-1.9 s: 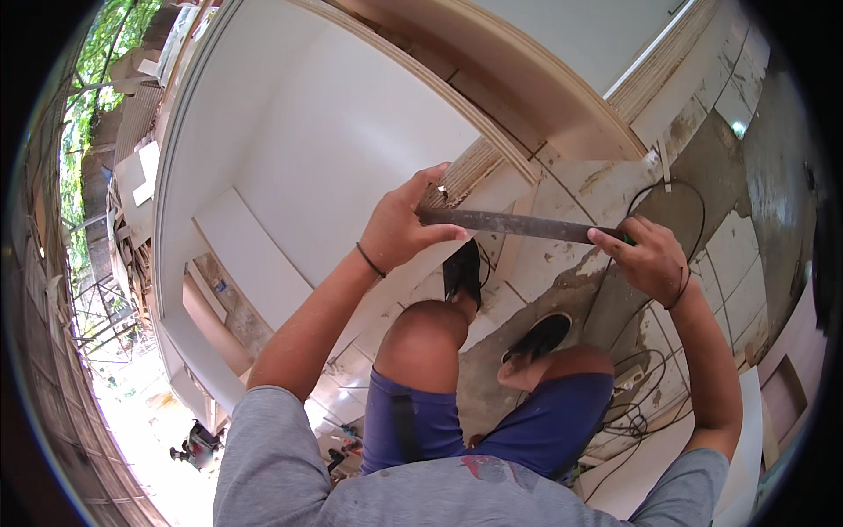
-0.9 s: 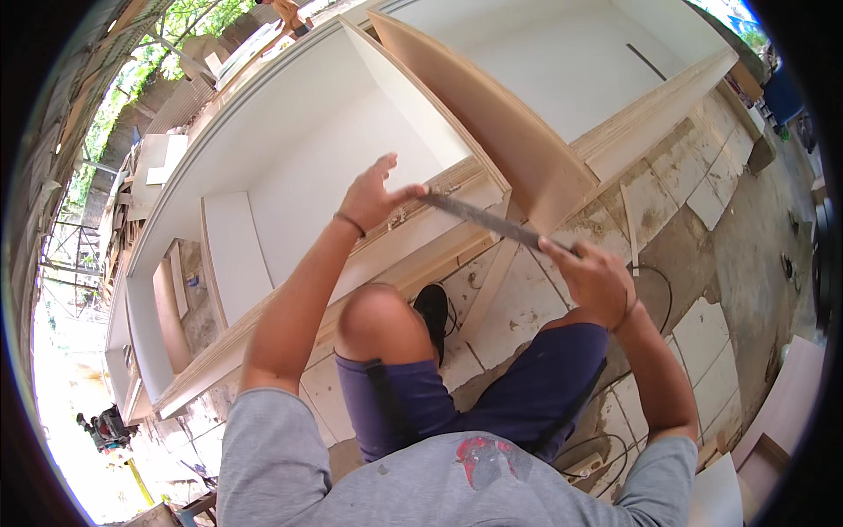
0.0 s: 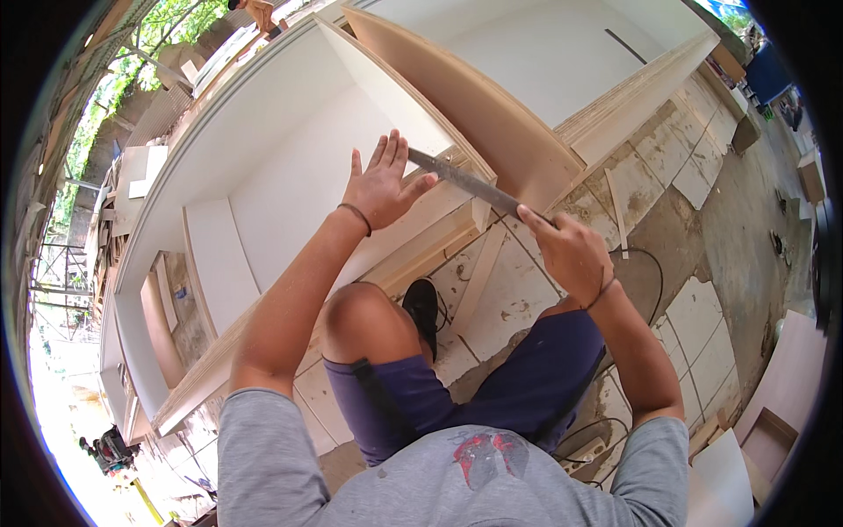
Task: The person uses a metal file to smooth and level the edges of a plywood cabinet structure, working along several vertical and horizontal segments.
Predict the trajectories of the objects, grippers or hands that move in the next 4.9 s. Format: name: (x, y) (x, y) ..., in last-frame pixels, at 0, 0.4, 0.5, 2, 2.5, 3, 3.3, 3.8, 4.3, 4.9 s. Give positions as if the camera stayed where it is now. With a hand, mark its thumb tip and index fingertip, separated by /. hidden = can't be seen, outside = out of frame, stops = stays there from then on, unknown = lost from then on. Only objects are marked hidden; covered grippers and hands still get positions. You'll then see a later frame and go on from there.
metal file with green handle: (487, 194) (492, 200) (494, 225) (484, 246) (491, 211) (477, 224) (488, 224) (480, 229) (473, 235) (471, 234)
left hand: (433, 187)/(401, 141) (445, 184)/(414, 140) (449, 201)/(420, 152) (449, 194)/(434, 148) (451, 172)/(435, 129) (441, 181)/(427, 139) unknown
right hand: (546, 240)/(527, 214) (539, 257)/(525, 225) (540, 280)/(528, 247) (511, 307)/(505, 273) (519, 277)/(512, 240) (507, 288)/(500, 256) (507, 285)/(502, 251) (498, 306)/(499, 267) (467, 311)/(481, 276) (452, 307)/(469, 274)

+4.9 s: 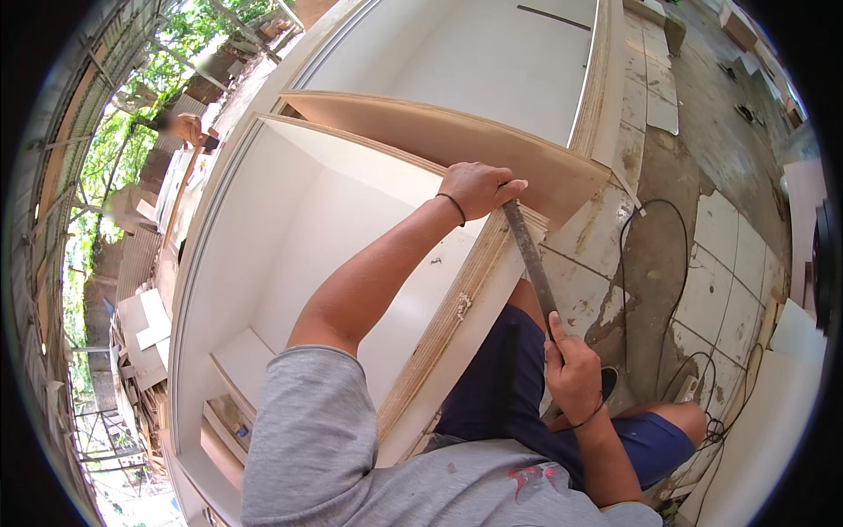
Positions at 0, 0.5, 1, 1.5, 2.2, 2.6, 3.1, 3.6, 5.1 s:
metal file with green handle: (537, 277) (532, 277) (538, 259) (543, 256) (530, 295) (535, 290) (547, 283) (555, 257) (629, 255)
left hand: (524, 187)/(499, 192) (517, 178)/(498, 186) (508, 169)/(494, 180) (509, 167)/(491, 178) (497, 233)/(499, 189) (508, 225)/(502, 177) (526, 218)/(515, 168) (531, 199)/(516, 156) (527, 200)/(511, 201)
right hand: (551, 347)/(555, 313) (542, 342)/(547, 307) (558, 327)/(559, 292) (567, 323)/(566, 289) (549, 354)/(552, 318) (549, 349)/(553, 314) (564, 334)/(567, 299) (568, 316)/(570, 281) (611, 320)/(615, 307)

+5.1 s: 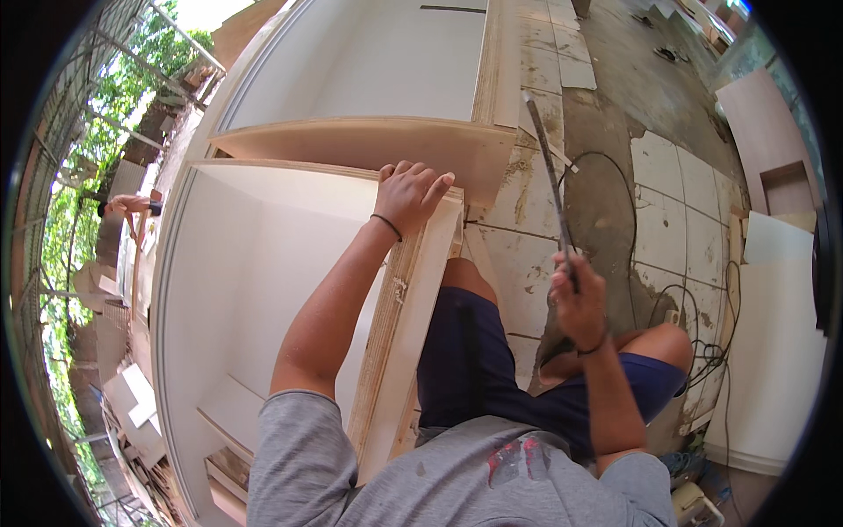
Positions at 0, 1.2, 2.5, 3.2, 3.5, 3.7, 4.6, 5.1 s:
metal file with green handle: (557, 204) (509, 163) (478, 169) (478, 176) (496, 192) (490, 163) (463, 175) (468, 183)
left hand: (446, 181)/(434, 186) (400, 181)/(378, 175) (462, 248)/(459, 255) (459, 239)/(456, 243) (470, 254)/(452, 255) (479, 248)/(453, 245) (478, 231)/(454, 229) (467, 227)/(465, 232)
right hand: (555, 271)/(558, 258) (534, 132)/(536, 116) (493, 160)/(492, 158) (504, 171)/(500, 169) (530, 164)/(522, 163) (513, 128)/(506, 131) (482, 143)/(484, 143) (486, 170)/(490, 168)

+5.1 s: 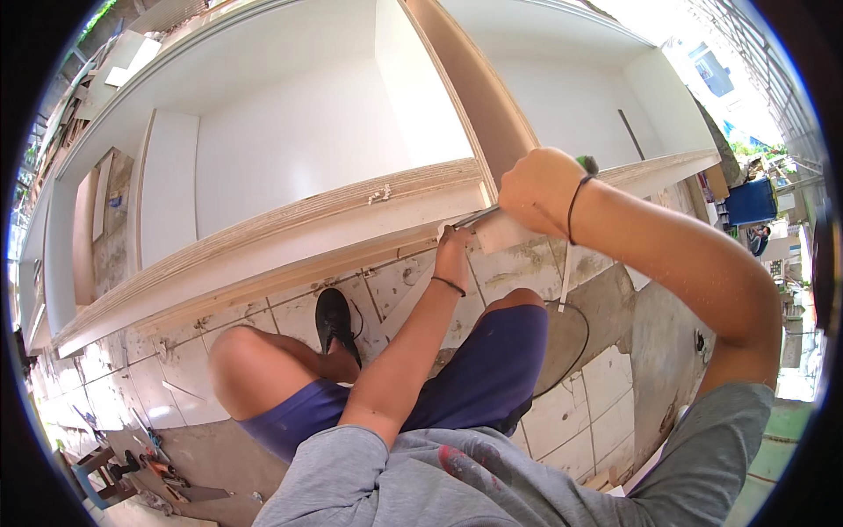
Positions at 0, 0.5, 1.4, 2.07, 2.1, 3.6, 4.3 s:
metal file with green handle: (507, 206) (513, 218) (558, 286) (587, 294) (586, 302) (443, 239) (440, 230)
left hand: (463, 233)/(457, 234) (452, 239)/(446, 229) (478, 209)/(485, 203) (506, 204)/(485, 200) (506, 198)/(483, 195) (512, 219)/(483, 197) (517, 210)/(487, 198)
right hand: (535, 207)/(538, 211) (543, 237)/(545, 236) (572, 337)/(565, 330) (544, 332)/(546, 313) (539, 331)/(543, 310) (407, 253)/(428, 248) (414, 240)/(441, 237)

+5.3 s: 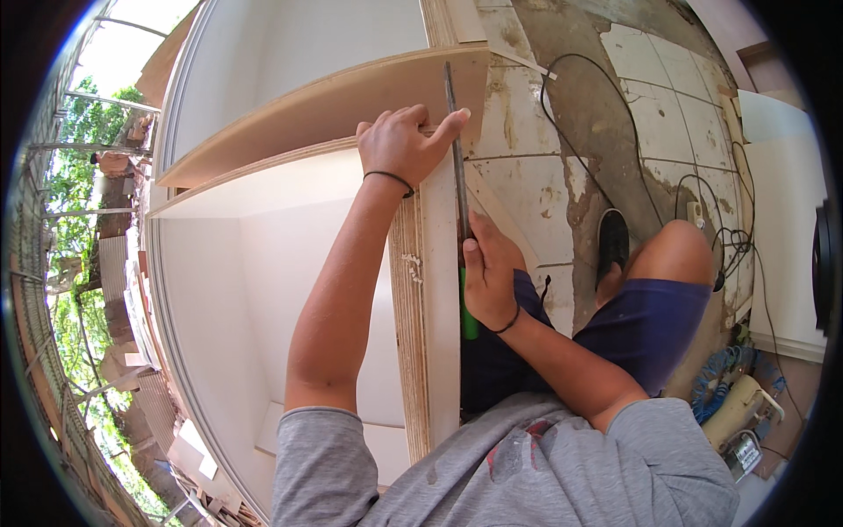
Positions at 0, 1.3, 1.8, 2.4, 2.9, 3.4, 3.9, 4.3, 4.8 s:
metal file with green handle: (461, 198) (462, 203) (465, 202) (463, 202) (457, 203) (471, 245) (566, 247) (667, 206) (604, 245)
left hand: (466, 119)/(423, 139) (483, 182)/(436, 129) (480, 183)/(437, 126) (478, 171)/(435, 133) (476, 161)/(439, 126) (431, 111)/(429, 125) (437, 118)/(426, 132) (435, 125)/(422, 140) (371, 125)/(368, 127)
right hand: (469, 240)/(471, 207) (470, 252)/(470, 221) (471, 250)/(473, 219) (466, 234)/(468, 206) (463, 241)/(464, 212) (473, 273)/(475, 241) (576, 256)/(570, 225) (681, 218)/(660, 190) (643, 285)/(622, 270)

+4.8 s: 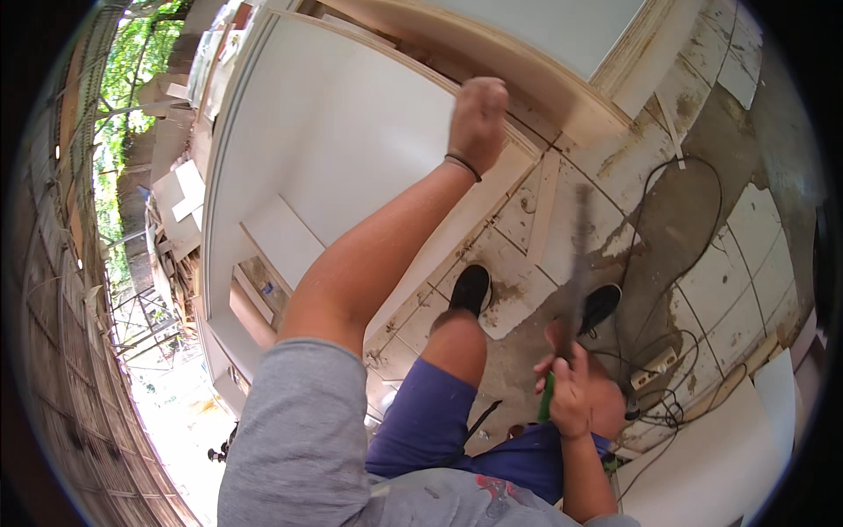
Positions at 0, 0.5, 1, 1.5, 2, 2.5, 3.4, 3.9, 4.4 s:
metal file with green handle: (570, 310) (513, 257) (446, 213) (425, 229) (402, 253) (401, 270) (428, 334) (424, 350) (404, 351)
left hand: (500, 97)/(500, 91) (546, 151)/(538, 105) (465, 94)/(448, 51) (441, 125)/(435, 80) (420, 154)/(418, 111) (423, 180)/(424, 139) (452, 266)/(460, 227) (445, 286)/(453, 245) (428, 297)/(429, 251)
right hand: (562, 357)/(564, 334) (528, 320)/(523, 335) (474, 279)/(481, 289) (450, 292)/(458, 300) (425, 310)/(431, 309) (422, 323)/(430, 329) (437, 371)/(442, 375) (430, 379)/(435, 378) (416, 382)/(420, 384)

